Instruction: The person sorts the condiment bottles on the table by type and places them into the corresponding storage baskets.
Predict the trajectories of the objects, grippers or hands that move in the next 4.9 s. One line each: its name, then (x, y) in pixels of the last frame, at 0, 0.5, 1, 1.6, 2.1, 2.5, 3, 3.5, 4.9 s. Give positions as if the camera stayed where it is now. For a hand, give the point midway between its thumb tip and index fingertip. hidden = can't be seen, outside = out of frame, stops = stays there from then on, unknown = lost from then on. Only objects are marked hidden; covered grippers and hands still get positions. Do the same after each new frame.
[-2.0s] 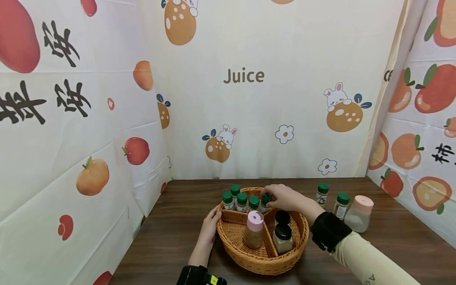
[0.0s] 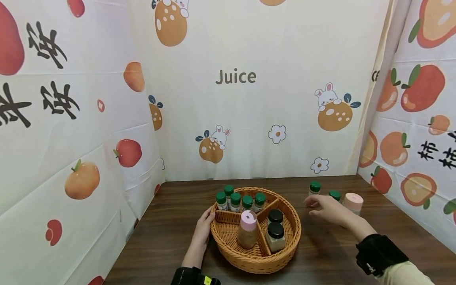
green-capped spice bottle: (334, 196) (334, 196) (332, 205) (330, 206) (329, 207) (330, 207) (328, 208) (312, 198) (267, 194)
right hand: (308, 211) (328, 197) (331, 193) (332, 199) (331, 199) (331, 199) (328, 200) (312, 191) (265, 188)

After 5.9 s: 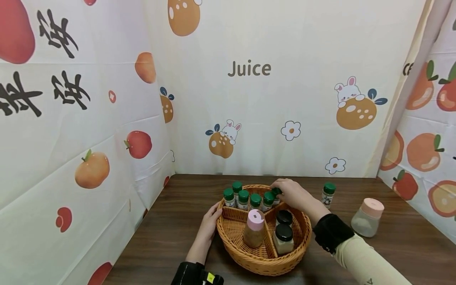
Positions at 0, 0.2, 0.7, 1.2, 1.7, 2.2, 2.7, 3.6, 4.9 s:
green-capped spice bottle: (328, 194) (328, 194) (328, 194) (328, 194) (328, 194) (326, 197) (326, 197) (326, 197) (304, 178)
right hand: (275, 194) (275, 194) (280, 192) (293, 192) (309, 189) (323, 187) (328, 186) (329, 186) (306, 169)

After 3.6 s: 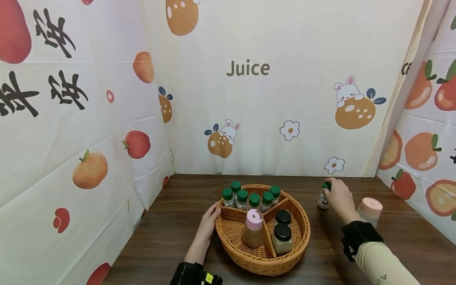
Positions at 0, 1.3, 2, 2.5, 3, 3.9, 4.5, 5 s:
green-capped spice bottle: (324, 196) (303, 177) (285, 175) (265, 171) (249, 175) (245, 183) (243, 185) (243, 187)
right hand: (328, 185) (305, 169) (286, 166) (265, 163) (249, 167) (244, 179) (243, 186) (244, 190)

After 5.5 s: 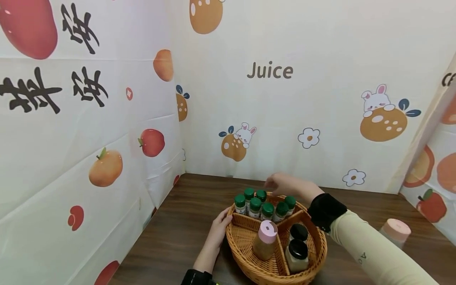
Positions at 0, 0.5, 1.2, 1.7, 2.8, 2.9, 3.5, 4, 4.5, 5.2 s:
green-capped spice bottle: (290, 205) (290, 205) (288, 205) (281, 196) (271, 199) (272, 200) (276, 199) stops
right hand: (268, 194) (283, 199) (287, 205) (280, 195) (268, 198) (268, 197) (284, 196) (305, 201) (319, 198) (328, 200)

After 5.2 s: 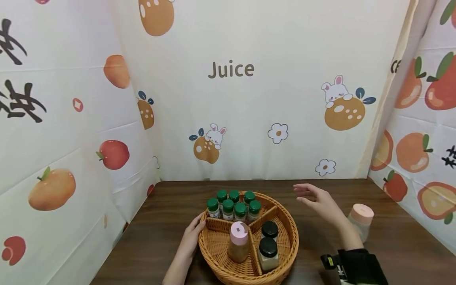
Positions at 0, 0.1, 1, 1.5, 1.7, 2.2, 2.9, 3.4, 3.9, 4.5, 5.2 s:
frosted shaker with peach-pink lid: (359, 222) (359, 222) (359, 222) (359, 222) (359, 222) (359, 222) (357, 223) (357, 223) (352, 221) (345, 213) (341, 207)
right hand: (297, 194) (297, 195) (322, 184) (351, 184) (359, 188) (357, 198) (362, 214) (362, 217) (358, 213) (352, 205) (346, 197)

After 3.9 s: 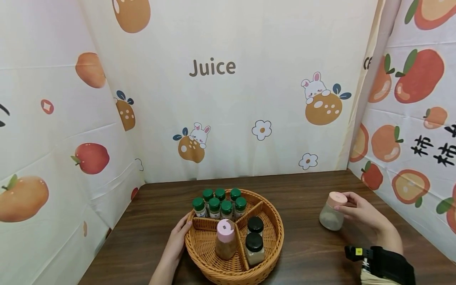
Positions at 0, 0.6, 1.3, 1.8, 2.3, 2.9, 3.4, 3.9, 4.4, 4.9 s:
frosted shaker with peach-pink lid: (333, 211) (327, 204) (321, 198) (311, 193) (283, 195) (251, 195) (228, 209) (214, 228) (212, 238) (212, 246)
right hand: (339, 204) (333, 197) (328, 189) (318, 183) (290, 182) (262, 178) (244, 189) (232, 205) (228, 214) (228, 222)

